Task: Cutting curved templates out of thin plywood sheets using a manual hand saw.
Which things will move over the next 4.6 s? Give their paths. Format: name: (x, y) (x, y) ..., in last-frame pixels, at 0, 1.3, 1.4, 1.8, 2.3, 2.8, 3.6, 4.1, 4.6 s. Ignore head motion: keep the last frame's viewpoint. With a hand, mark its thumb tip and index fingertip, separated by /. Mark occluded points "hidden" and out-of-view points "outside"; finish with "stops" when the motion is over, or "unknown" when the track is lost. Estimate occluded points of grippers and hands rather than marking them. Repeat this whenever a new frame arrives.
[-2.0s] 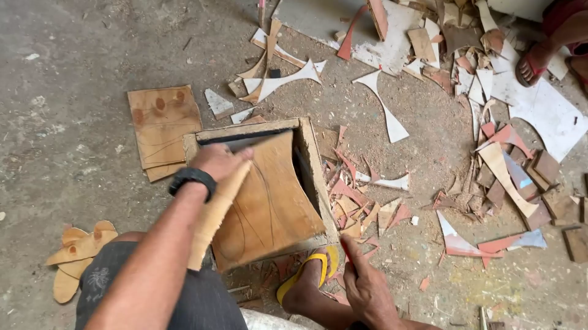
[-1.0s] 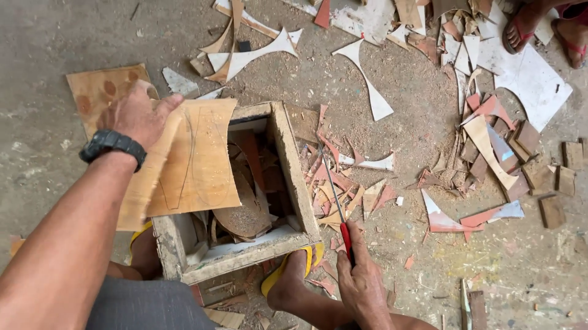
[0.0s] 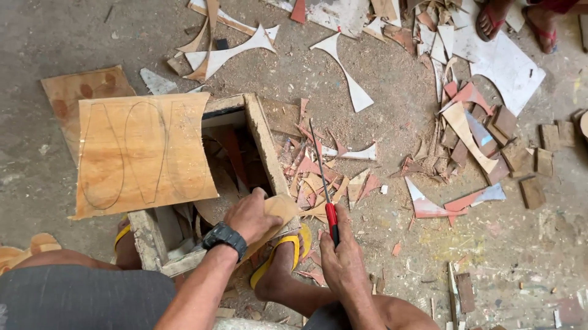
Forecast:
red-handled hand saw: (330, 206) (323, 238) (320, 242) (310, 248) (314, 251) (315, 253) (305, 231) (303, 227) (324, 266)
small tapered plywood piece: (266, 225) (251, 236) (248, 231) (251, 231) (252, 224) stops
left hand: (282, 221)/(266, 206) (288, 207)/(276, 223) (289, 203)/(276, 218) (289, 204)/(281, 212) (294, 198)/(279, 210) stops
right hand: (325, 233)/(340, 202) (326, 267)/(332, 236) (322, 271)/(329, 238) (310, 278)/(319, 244) (316, 278)/(324, 246) (316, 278)/(318, 257) (309, 255)/(312, 229) (307, 248)/(306, 227) (329, 295)/(331, 259)

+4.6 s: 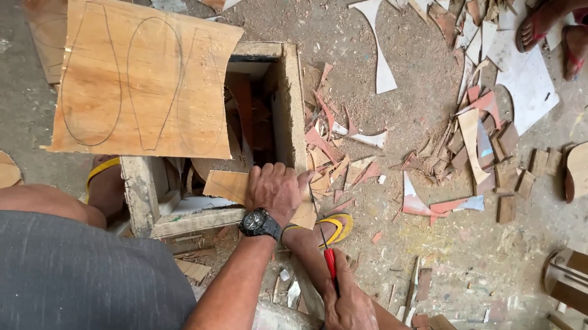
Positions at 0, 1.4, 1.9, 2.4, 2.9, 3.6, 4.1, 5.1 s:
red-handled hand saw: (328, 251) (323, 240) (321, 235) (323, 246) (317, 218) (319, 224) (314, 213) (327, 245)
small tapered plywood piece: (255, 194) (256, 195) (255, 194) (256, 194) (254, 197) (255, 197) (255, 194) (254, 207)
left hand: (310, 173)/(289, 182) (311, 175)/(289, 184) (311, 175)/(288, 187) (308, 174)/(289, 184) (309, 176)/(287, 185) (309, 176)/(289, 186) (311, 173)/(285, 186) (314, 177)/(301, 152)
right hand: (329, 282)/(337, 245) (321, 269)/(332, 237) (321, 264)/(328, 233) (320, 275)/(334, 245) (312, 245)/(323, 216) (314, 252)/(328, 223) (308, 236)/(321, 211) (325, 273)/(337, 241)

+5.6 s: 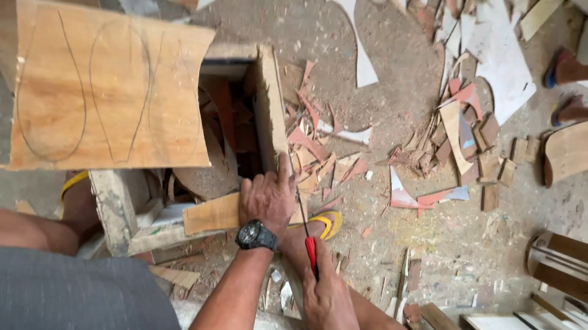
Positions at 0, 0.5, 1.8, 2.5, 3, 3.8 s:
red-handled hand saw: (309, 239) (299, 208) (307, 226) (321, 198) (361, 201) (360, 199)
small tapered plywood piece: (238, 210) (237, 212) (238, 210) (237, 213) (229, 221) (282, 229)
left hand: (297, 177)/(284, 152) (297, 182)/(282, 154) (301, 180)/(284, 150) (299, 182)/(278, 155) (285, 211)/(278, 189) (287, 187)/(287, 183)
right hand: (306, 268)/(316, 235) (295, 233)/(302, 208) (304, 250)/(305, 259) (312, 225)/(317, 212) (352, 222)/(348, 222) (354, 221)/(346, 215)

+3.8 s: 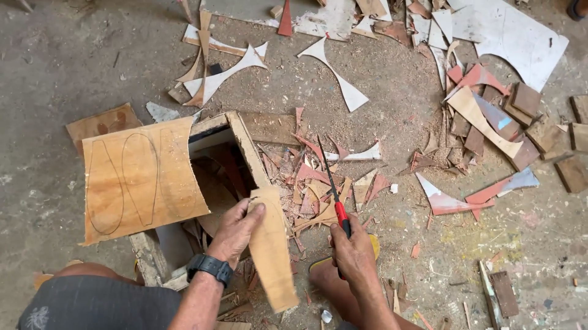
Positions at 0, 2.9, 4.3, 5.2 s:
red-handled hand saw: (338, 204) (338, 291) hidden (291, 242)
small tapered plywood piece: (270, 246) (249, 247) stops
left hand: (264, 207)/(270, 206) (286, 231)/(265, 232) stops
right hand: (336, 225)/(332, 223) outside/(346, 295) unknown

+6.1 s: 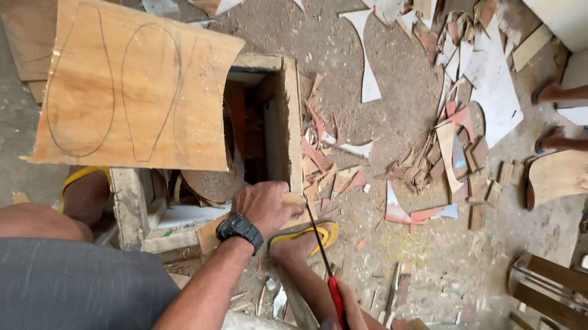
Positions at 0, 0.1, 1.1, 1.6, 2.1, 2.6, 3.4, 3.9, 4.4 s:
red-handled hand saw: (332, 279) (321, 247) (312, 218) (309, 215) (328, 272) (309, 223) (308, 227) (315, 228) (330, 270)
right hand: (332, 320)/(341, 281) (308, 275)/(319, 235) (312, 250)/(321, 217) (308, 244)/(315, 212) (329, 312)/(338, 269) (306, 255)/(317, 220) (307, 258)/(317, 224) (313, 263)/(329, 229) (335, 315)/(337, 274)

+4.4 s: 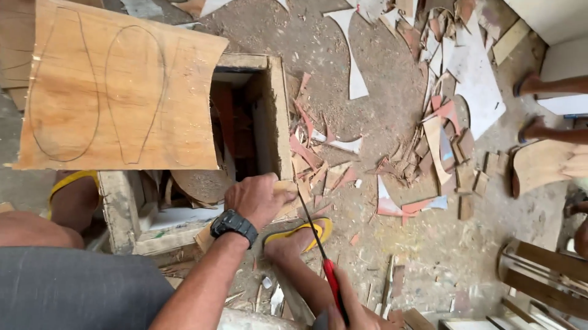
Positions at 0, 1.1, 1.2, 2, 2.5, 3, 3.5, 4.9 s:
red-handled hand saw: (326, 261) (307, 220) (307, 215) (306, 205) (308, 211) (308, 215) (307, 217) outside
small tapered plywood piece: (248, 215) (251, 220) (251, 215) (255, 216) (254, 215) (255, 219) (253, 214) (313, 238)
left hand: (297, 195)/(273, 200) (299, 200)/(275, 205) (299, 201)/(274, 205) (300, 209)/(275, 202) (299, 211)/(280, 201) (297, 210)/(280, 203) (299, 213)/(276, 203) (309, 242)/(298, 240)
right hand: (333, 305)/(333, 265) (307, 249)/(313, 214) (306, 249)/(316, 216) (303, 235)/(314, 205) (306, 245)/(318, 212) (305, 244)/(316, 211) (307, 247)/(317, 217) outside

